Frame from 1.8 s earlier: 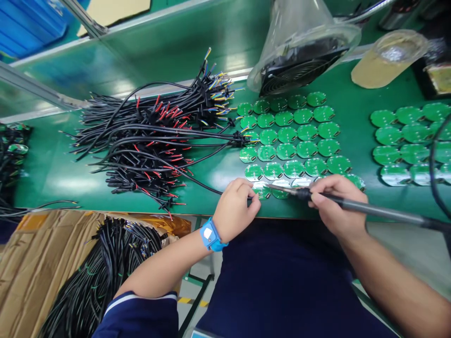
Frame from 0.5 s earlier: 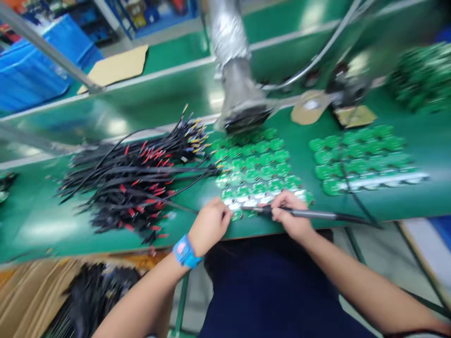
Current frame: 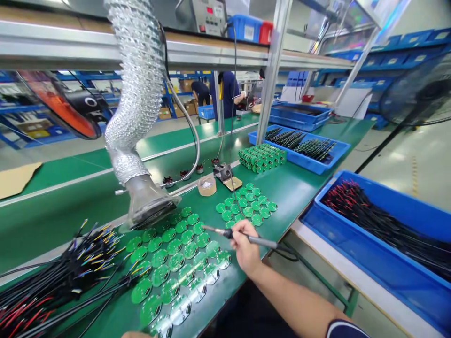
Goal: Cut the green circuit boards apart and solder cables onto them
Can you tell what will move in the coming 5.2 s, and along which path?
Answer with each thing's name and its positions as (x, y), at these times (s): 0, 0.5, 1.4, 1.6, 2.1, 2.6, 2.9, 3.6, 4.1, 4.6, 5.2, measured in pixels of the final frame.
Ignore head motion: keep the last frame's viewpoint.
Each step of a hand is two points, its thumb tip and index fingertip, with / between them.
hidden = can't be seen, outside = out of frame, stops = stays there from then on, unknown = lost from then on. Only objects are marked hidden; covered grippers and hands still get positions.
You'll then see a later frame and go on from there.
soldering iron: (248, 238) (271, 215) (251, 258) (248, 260) (255, 310) (240, 328) (238, 335) (234, 335) outside (234, 324) (230, 335)
right hand: (235, 231)/(236, 232) (258, 207)/(260, 207) (232, 254)/(233, 254) (229, 254)/(230, 255) (233, 310)/(230, 306) (216, 326)/(214, 325) (216, 332)/(212, 328) (213, 329)/(209, 324) outside/(204, 337) (208, 318)/(209, 314) (206, 326)/(204, 321)

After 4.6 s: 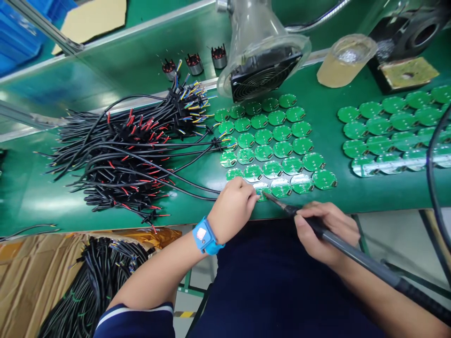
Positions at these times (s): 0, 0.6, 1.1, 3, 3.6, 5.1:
soldering iron: (342, 245) (335, 251) (334, 250) (391, 228) (390, 262) (361, 256)
long black cable: hidden hidden hidden (209, 129) (207, 171) (207, 175)
left hand: (257, 196)/(255, 199) (258, 197)/(254, 199) (258, 195)/(255, 199) (240, 162)/(263, 142) (282, 196)/(280, 197) (279, 195)/(277, 195)
right hand: (296, 216)/(300, 215) (293, 220)/(296, 218) (291, 220)/(294, 217) (351, 201)/(353, 198) (335, 232)/(346, 231) (318, 223)/(325, 221)

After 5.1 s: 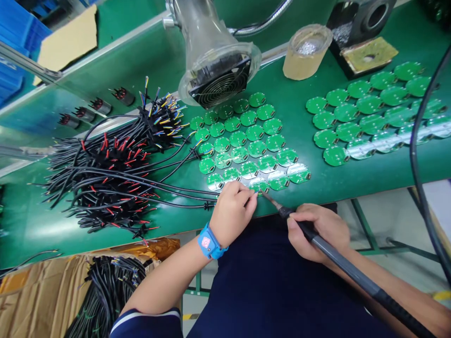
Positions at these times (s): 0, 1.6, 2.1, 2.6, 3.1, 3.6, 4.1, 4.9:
soldering iron: (326, 248) (352, 227) (366, 225) (381, 223) (370, 239) stops
long black cable: (180, 188) (180, 186) (190, 192) stops
long black cable: hidden hidden (130, 170) (151, 163) (198, 188) (200, 189) stops
left hand: (256, 196)/(256, 196) (253, 188)/(248, 196) (197, 149)/(195, 149) (217, 145)/(215, 149) (277, 185)/(275, 192) stops
right hand: (290, 220)/(293, 218) (311, 209)/(315, 205) unknown

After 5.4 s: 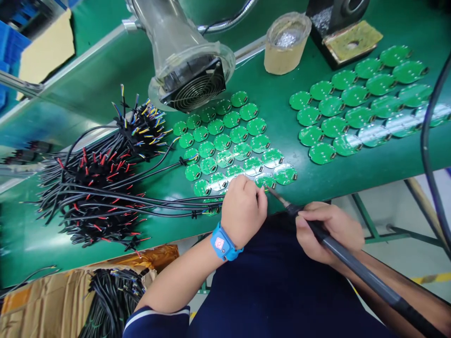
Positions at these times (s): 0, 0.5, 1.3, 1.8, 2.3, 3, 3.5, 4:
soldering iron: (338, 250) (360, 231) (364, 230) (382, 230) (401, 231) (384, 237) (390, 232) (404, 230)
long black cable: hidden hidden hidden (121, 184) (178, 188) (197, 188) stops
left hand: (263, 189)/(259, 196) (260, 188)/(259, 191) (260, 185)/(258, 194) (194, 161)/(193, 157) (268, 179)/(269, 181) (284, 181)/(282, 186) stops
right hand: (297, 218)/(302, 216) (308, 207)/(315, 204) (314, 207)/(320, 203) unknown

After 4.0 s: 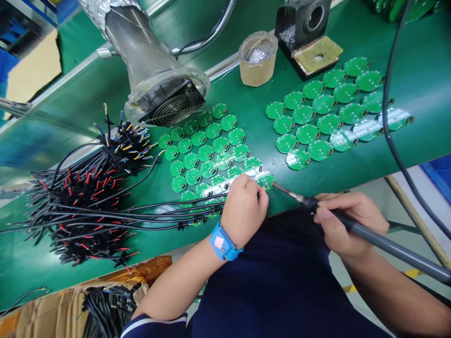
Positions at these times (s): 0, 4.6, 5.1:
left hand: (263, 189)/(262, 194) (6, 287)/(50, 266) outside

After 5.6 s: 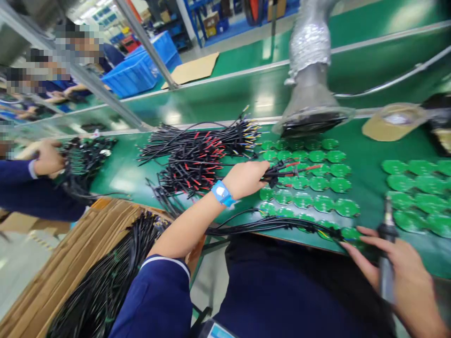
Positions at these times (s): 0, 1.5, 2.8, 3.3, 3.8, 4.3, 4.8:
soldering iron: (386, 263) (399, 274) (356, 232) (354, 234) (357, 232) (355, 233) (391, 245)
left hand: (267, 181)/(266, 175) (273, 210)/(272, 212) stops
right hand: (347, 245)/(363, 239) (357, 243)/(366, 235) (319, 217)/(314, 220) (319, 220)/(314, 221) (321, 218)/(315, 217) (318, 219)/(313, 218) (349, 226)/(351, 221)

